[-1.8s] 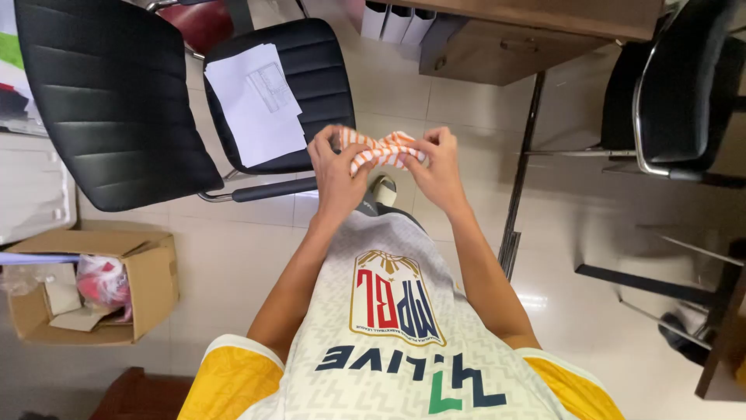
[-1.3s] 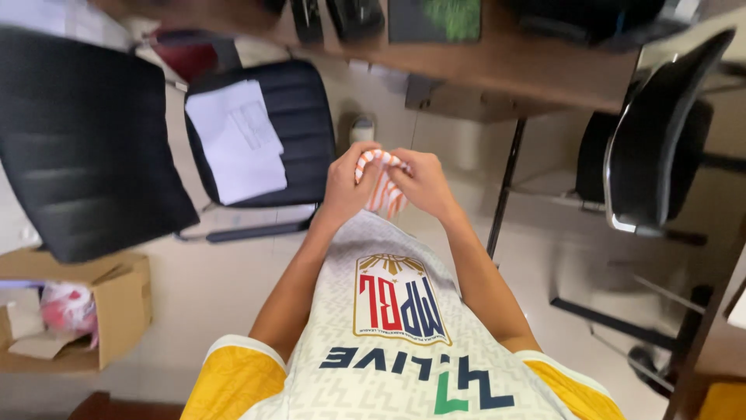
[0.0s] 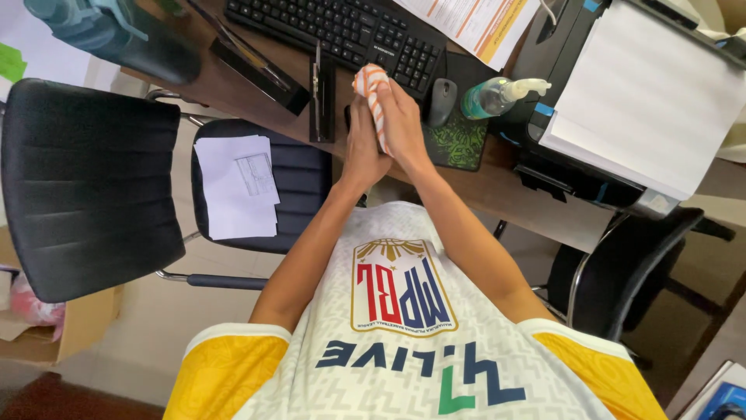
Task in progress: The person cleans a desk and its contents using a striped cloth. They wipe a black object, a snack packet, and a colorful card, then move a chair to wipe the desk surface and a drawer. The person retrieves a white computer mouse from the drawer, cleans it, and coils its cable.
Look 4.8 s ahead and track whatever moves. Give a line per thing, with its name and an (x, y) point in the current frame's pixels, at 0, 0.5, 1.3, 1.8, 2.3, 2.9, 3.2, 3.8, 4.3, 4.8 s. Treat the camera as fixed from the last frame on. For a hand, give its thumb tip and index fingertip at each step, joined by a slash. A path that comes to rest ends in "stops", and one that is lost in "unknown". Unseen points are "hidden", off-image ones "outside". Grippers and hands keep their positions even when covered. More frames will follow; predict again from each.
orange and white striped cloth: (372, 93) (401, 102) (409, 124) (437, 107) (414, 111) (425, 149) (436, 142) (449, 167) (450, 160) (452, 170)
black round trophy with gold pattern: (350, 117) (371, 120) (384, 141) (383, 132) (369, 124) (381, 123) (382, 125) (390, 136) (415, 156) (385, 145)
left hand: (396, 138)/(367, 88) (391, 130)/(368, 94) (393, 152)/(390, 132) (399, 147)/(399, 148) (388, 137)/(394, 135) (385, 131)/(383, 149) (389, 127)/(385, 147) (394, 146)/(393, 115) (449, 199)/(429, 127) (430, 171)/(431, 143)
right hand: (383, 84)/(369, 77) (427, 94)/(409, 88) (427, 115)/(407, 106) (469, 114)/(444, 97) (413, 117)/(416, 106) (419, 162)/(424, 149) (422, 153)/(429, 141) (456, 158)/(452, 153) (453, 154)/(440, 144) (467, 161)/(447, 150)

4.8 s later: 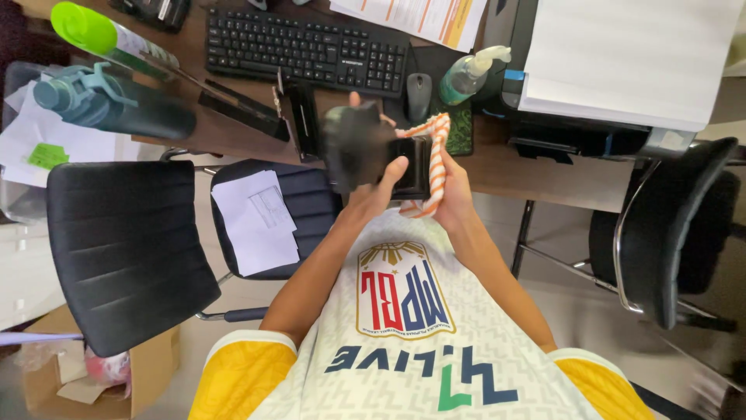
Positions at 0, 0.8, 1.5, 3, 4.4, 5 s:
orange and white striped cloth: (434, 157) (430, 130) (408, 117) (425, 198) (409, 142) (420, 167)
black round trophy with gold pattern: (375, 152) (359, 139) (382, 140) (389, 142) (375, 142) (385, 142)
left hand: (402, 161)/(396, 134) (403, 141)/(336, 88) (420, 153)/(405, 109) (405, 150)/(397, 120) (404, 189)/(374, 107) (406, 195)/(397, 109)
right hand: (445, 145)/(424, 139) (438, 132)/(439, 107) (408, 133)/(406, 102) (432, 152)/(419, 140) (419, 126)/(406, 112) (424, 135)/(403, 128)

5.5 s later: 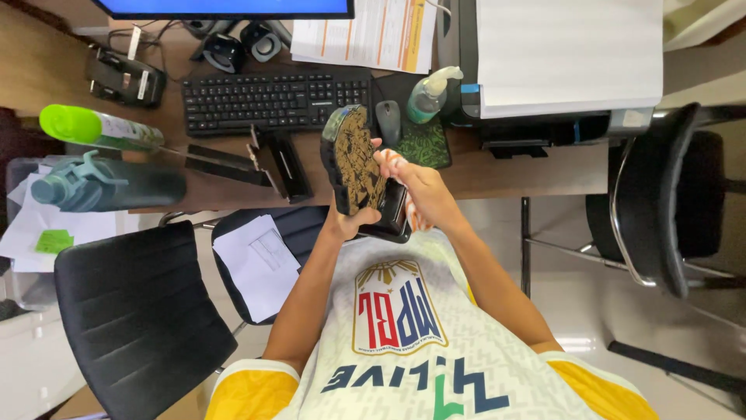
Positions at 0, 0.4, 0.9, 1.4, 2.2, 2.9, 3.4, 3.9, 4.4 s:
orange and white striped cloth: (407, 192) (458, 164) (464, 156) (459, 144) (469, 128) (482, 146) (497, 135) (330, 194) (267, 151)
black round trophy with gold pattern: (361, 169) (412, 174) (434, 162) (425, 158) (430, 147) (436, 147) stops
left hand: (382, 214)/(375, 147) (438, 199)/(416, 151) (458, 181)/(427, 149) (453, 166)/(431, 143) (460, 162)/(420, 144) (461, 151)/(432, 116) (465, 154)/(453, 128) (340, 206)/(335, 205) (265, 192)/(241, 175)
right hand: (394, 165)/(381, 180) (469, 160)/(451, 161) (446, 167)/(455, 139) (452, 164)/(445, 138) (454, 164)/(460, 110) (462, 119)/(463, 119) (500, 107)/(500, 101) (333, 191)/(328, 180) (289, 137)/(270, 136)

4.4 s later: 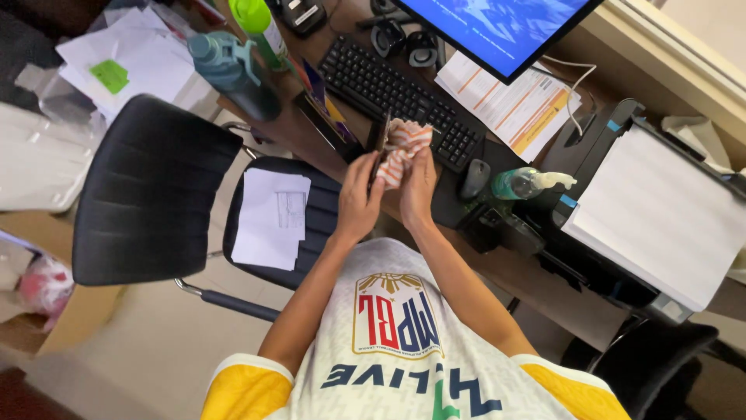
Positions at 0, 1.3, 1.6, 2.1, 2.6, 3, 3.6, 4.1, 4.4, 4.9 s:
orange and white striped cloth: (402, 148) (441, 137) (441, 137) (435, 157) (437, 164) (427, 174) (456, 173) (452, 165) (426, 176) (456, 196)
orange and red second-place trophy: (382, 146) (416, 187) (413, 196) (412, 192) (413, 198) (422, 178) (409, 179) (419, 184) (409, 167) (437, 182)
left hand: (380, 179)/(372, 153) (384, 193)/(386, 185) (386, 194)/(393, 197) (387, 189)/(397, 203) (385, 184)/(394, 207) (385, 187)/(392, 202) (387, 182)/(406, 194) (395, 182)/(400, 180) (386, 164)/(408, 164) (419, 149)/(430, 142)
right hand: (430, 151)/(412, 139) (437, 161)/(436, 152) (432, 162)/(433, 148) (439, 173)/(439, 142) (410, 186)/(413, 152) (412, 196)/(407, 168) (473, 172)/(464, 169) (422, 189)/(427, 167) (409, 196)/(416, 174) (435, 196)/(444, 184)

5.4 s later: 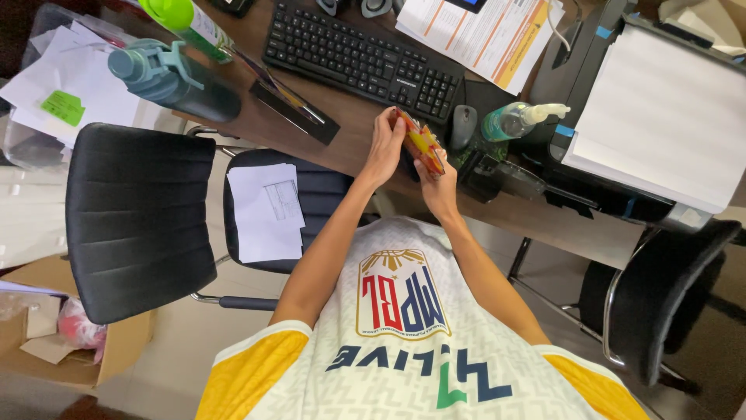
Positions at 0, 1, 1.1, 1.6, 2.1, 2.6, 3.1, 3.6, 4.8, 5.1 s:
orange and white striped cloth: (441, 154) (398, 204) (385, 204) (343, 129) (288, 99) (287, 100) (306, 106) (325, 115) (281, 139) (275, 173)
multicolored fan-shaped trophy: (290, 102) (290, 102) (290, 102) (290, 102) (274, 87) (287, 92) (298, 103) (303, 117) (308, 155) (305, 127)
left hand: (399, 120)/(396, 108) (381, 143)/(372, 124) (368, 152)/(368, 134) (282, 156)/(288, 143) (266, 135)/(275, 108) (273, 128)/(270, 121) (262, 132)/(272, 128) (249, 168)/(278, 149) (245, 211)/(265, 192) (234, 200)/(245, 181)
right hand: (417, 160)/(421, 148) (401, 200)/(396, 186) (386, 199)/(376, 188) (336, 143)/(345, 122) (284, 117)/(290, 97) (282, 116)/(286, 100) (301, 114)/(300, 94) (311, 123)/(316, 113) (275, 162)/(247, 138) (271, 195)/(261, 181)

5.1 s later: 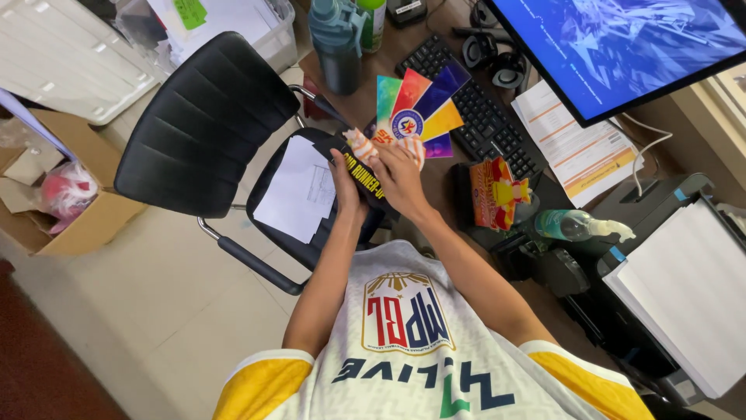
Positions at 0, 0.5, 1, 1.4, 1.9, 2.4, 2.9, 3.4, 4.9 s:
orange and white striped cloth: (387, 148) (393, 171) (379, 162) (401, 170) (458, 144) (430, 139) (399, 110) (388, 112) (412, 164)
multicolored fan-shaped trophy: (402, 134) (392, 125) (400, 128) (385, 129) (400, 142) (399, 144) (360, 149) (370, 163) (399, 137)
left hand: (332, 151)/(343, 144) (322, 152)/(359, 141) (329, 161)/(358, 145) (316, 157)/(352, 146) (340, 149)/(371, 146) (384, 160)/(376, 143) (369, 172)/(382, 160) (387, 176)/(405, 179) (390, 153)/(376, 136)
right hand: (372, 163)/(371, 148) (376, 198)/(363, 175) (363, 179)/(344, 154) (403, 179)/(399, 171) (423, 159)/(451, 131) (399, 152)/(424, 130) (370, 142)/(372, 101) (363, 143)/(358, 100) (400, 161)/(418, 139)

